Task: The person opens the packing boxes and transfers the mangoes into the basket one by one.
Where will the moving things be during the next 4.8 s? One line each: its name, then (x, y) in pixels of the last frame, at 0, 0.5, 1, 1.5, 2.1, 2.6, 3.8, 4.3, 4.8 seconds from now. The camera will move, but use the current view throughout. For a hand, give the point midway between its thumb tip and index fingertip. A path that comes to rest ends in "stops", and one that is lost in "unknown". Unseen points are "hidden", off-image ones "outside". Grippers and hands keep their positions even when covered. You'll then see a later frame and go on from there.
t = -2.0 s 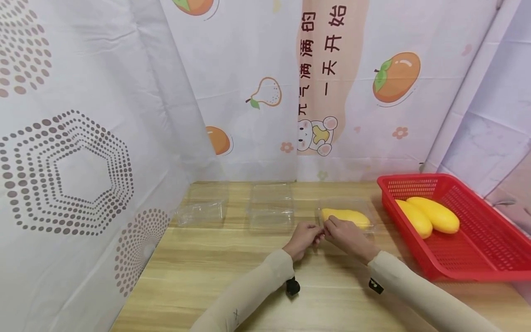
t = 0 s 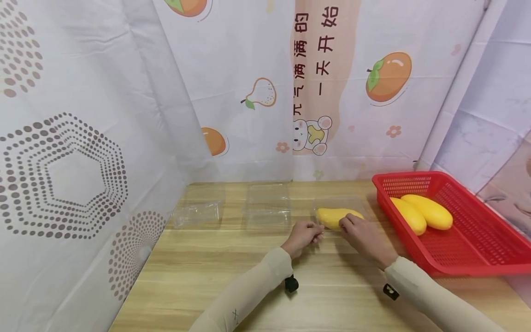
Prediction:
right hand: (342, 232) (344, 228) (344, 226) (345, 220) (351, 200) (362, 186) (365, 181) (361, 190) (359, 194)

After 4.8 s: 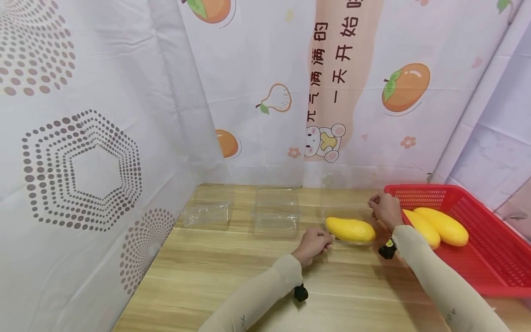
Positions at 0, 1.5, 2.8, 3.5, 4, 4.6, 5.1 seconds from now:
right hand: (370, 204) (369, 210) (352, 226) (355, 235) stops

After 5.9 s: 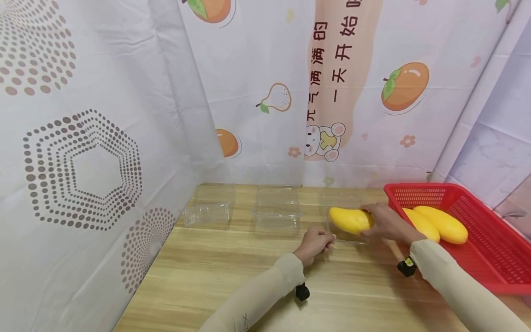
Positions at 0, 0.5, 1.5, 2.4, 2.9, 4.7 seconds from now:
yellow mango: (353, 220) (355, 216) (366, 207) (381, 198) (394, 195) (447, 224)
right hand: (359, 225) (363, 220) (371, 214) (387, 205) (398, 201) (457, 229)

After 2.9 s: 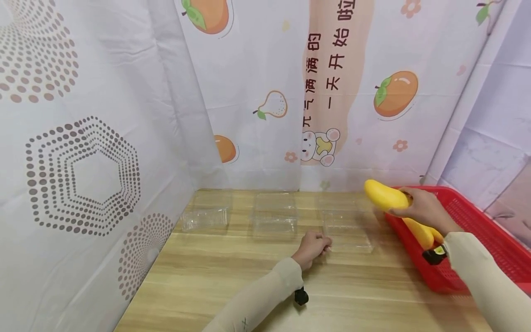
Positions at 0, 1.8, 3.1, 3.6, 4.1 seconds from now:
yellow mango: (387, 197) (439, 226) hidden hidden (457, 266)
right hand: (392, 204) (449, 230) unknown

